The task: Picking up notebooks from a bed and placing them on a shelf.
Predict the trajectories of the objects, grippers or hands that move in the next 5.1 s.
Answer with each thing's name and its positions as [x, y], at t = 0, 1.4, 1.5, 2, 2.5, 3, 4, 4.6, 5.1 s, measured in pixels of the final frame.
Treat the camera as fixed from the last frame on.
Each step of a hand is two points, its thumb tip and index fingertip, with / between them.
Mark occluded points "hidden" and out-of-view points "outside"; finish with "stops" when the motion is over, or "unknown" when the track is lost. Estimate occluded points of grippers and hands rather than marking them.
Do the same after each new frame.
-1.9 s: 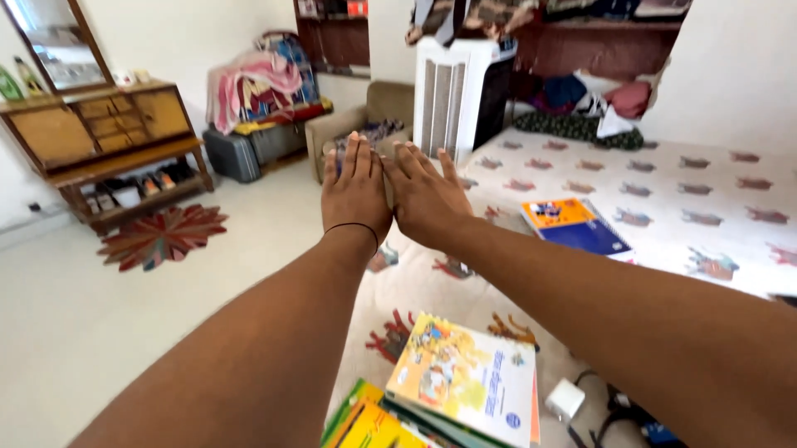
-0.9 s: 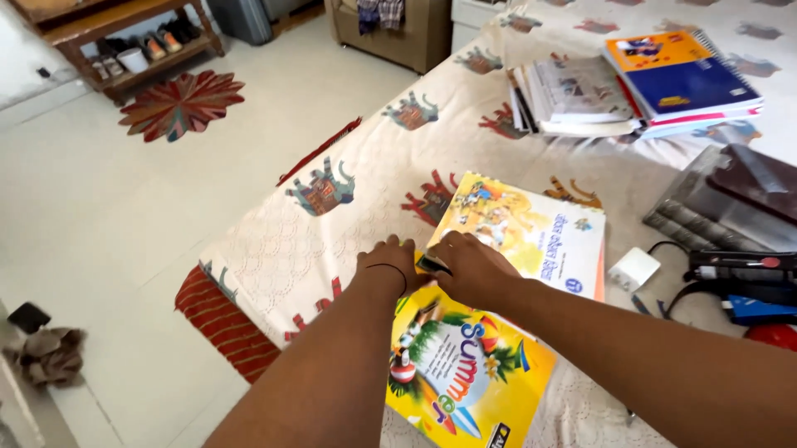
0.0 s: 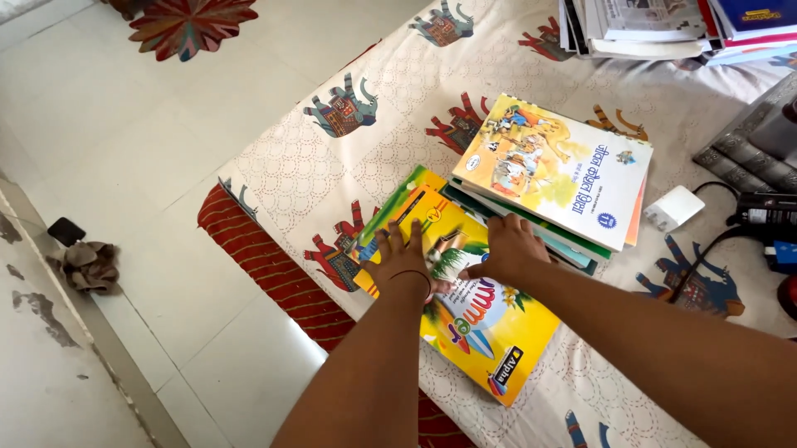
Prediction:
yellow Summer notebook: [463, 299] [463, 299] [463, 299] [434, 279] [419, 272] [406, 242] outside hidden hidden
left hand: [452, 295]/[415, 220] [424, 287]/[380, 214] [417, 281]/[378, 214] [396, 216]/[369, 229] [364, 210]/[333, 231] [337, 187]/[313, 215] outside unknown
right hand: [462, 281]/[494, 230] [436, 274]/[465, 220] [434, 275]/[464, 223] [441, 256]/[465, 216] [457, 239]/[478, 241] [469, 243]/[450, 247] outside unknown

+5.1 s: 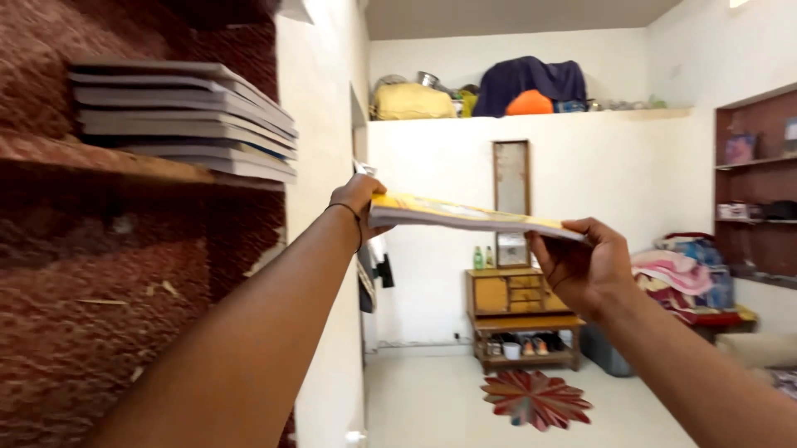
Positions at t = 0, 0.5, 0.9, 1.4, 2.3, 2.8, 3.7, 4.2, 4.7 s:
yellow Summer notebook: [473, 217] [415, 101] [343, 36] [293, 34] [256, 39] [232, 31] [216, 33] stops
left hand: [381, 187]/[382, 192] [323, 54]/[339, 70] outside outside outside outside [237, 32]/outside [253, 69]/[233, 23] [327, 124]/[314, 79]
right hand: [571, 220]/[555, 225] [503, 126]/[481, 127] [425, 74]/[399, 67] [370, 57]/[339, 65] [238, 22]/outside [236, 27]/[265, 12] [247, 57]/[259, 35] [260, 77]/[276, 40] [340, 147]/[344, 78]

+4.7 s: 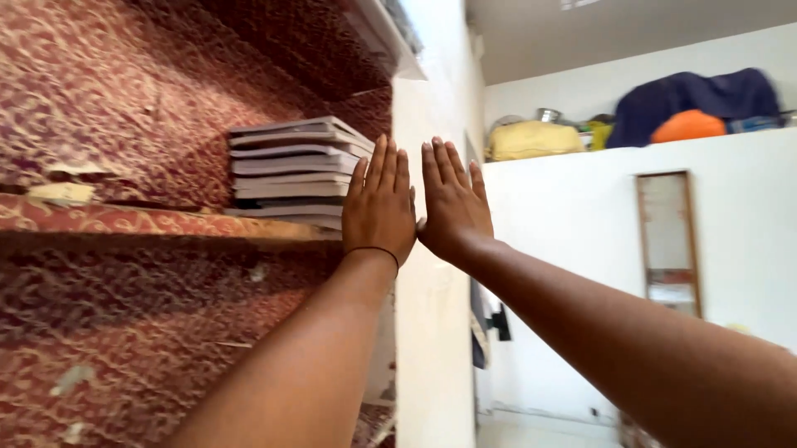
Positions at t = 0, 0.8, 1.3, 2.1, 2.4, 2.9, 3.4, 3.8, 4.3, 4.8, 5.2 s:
left hand: [412, 187]/[401, 145] [665, 239]/[626, 192] outside unknown
right hand: [425, 208]/[430, 141] [676, 272]/[700, 186] outside unknown

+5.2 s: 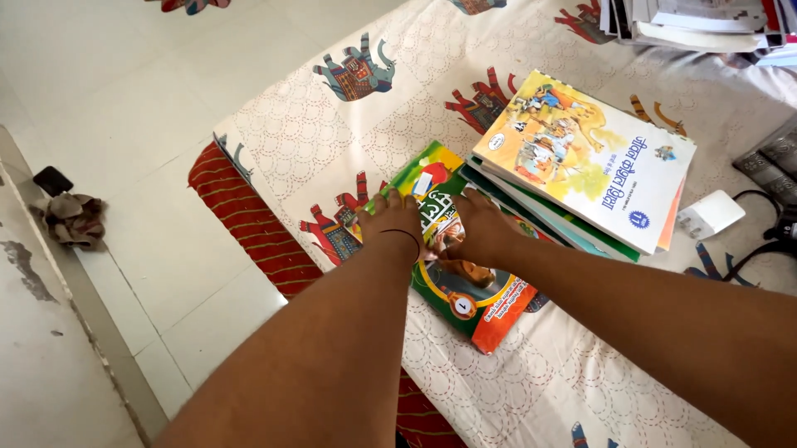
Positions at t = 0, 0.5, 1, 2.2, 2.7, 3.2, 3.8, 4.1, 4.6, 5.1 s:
green and orange Hindi workbook: [451, 251] [451, 251] [457, 262] [453, 280] [409, 256] [409, 237] [314, 1] outside hidden hidden
left hand: [433, 260]/[407, 196] [433, 255]/[429, 174] [431, 253]/[447, 173] [427, 227]/[417, 170] [356, 186]/[315, 183] [343, 206]/[342, 219] outside outside unknown
right hand: [445, 259]/[455, 195] [438, 275]/[455, 201] [454, 279]/[464, 196] [447, 244]/[479, 206] [477, 215]/[483, 223] [492, 214]/[485, 203] outside outside unknown

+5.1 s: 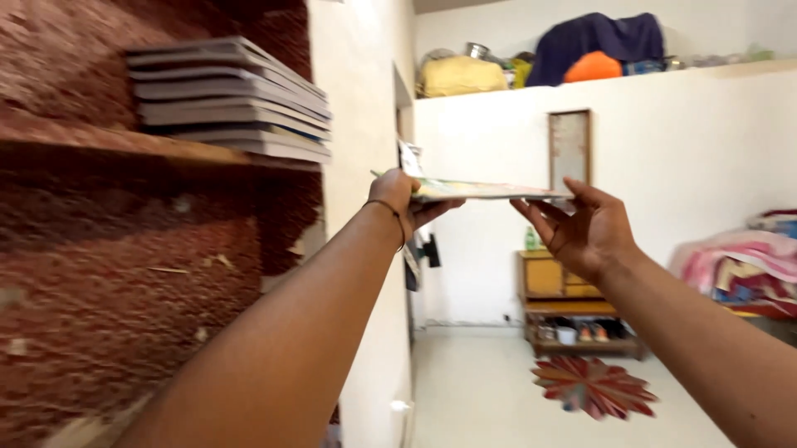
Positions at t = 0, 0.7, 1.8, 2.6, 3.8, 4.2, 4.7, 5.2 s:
green and orange Hindi workbook: [479, 192] [378, 9] outside [269, 8] outside outside outside hidden
left hand: [414, 185]/[432, 185] outside outside outside [302, 101]/[275, 24] [347, 119]/[334, 48] [476, 135]/[476, 63] [689, 166]/[687, 71]
right hand: [569, 178]/[540, 185] [473, 37]/[454, 66] [280, 4]/[319, 6] [270, 9]/outside [317, 112]/[325, 48] [357, 135]/[373, 73] [486, 152]/[507, 81] [693, 180]/[722, 84]

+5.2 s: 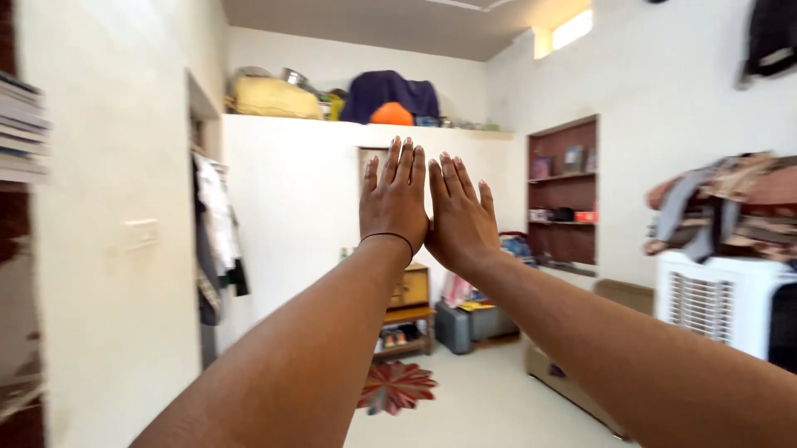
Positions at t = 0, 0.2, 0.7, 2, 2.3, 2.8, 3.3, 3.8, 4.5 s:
left hand: [424, 211]/[417, 147] [477, 218]/[476, 164] [633, 284]/[630, 226] outside outside outside outside outside outside
right hand: [426, 221]/[436, 159] [486, 235]/[495, 175] [649, 315]/[659, 244] outside outside outside outside outside outside

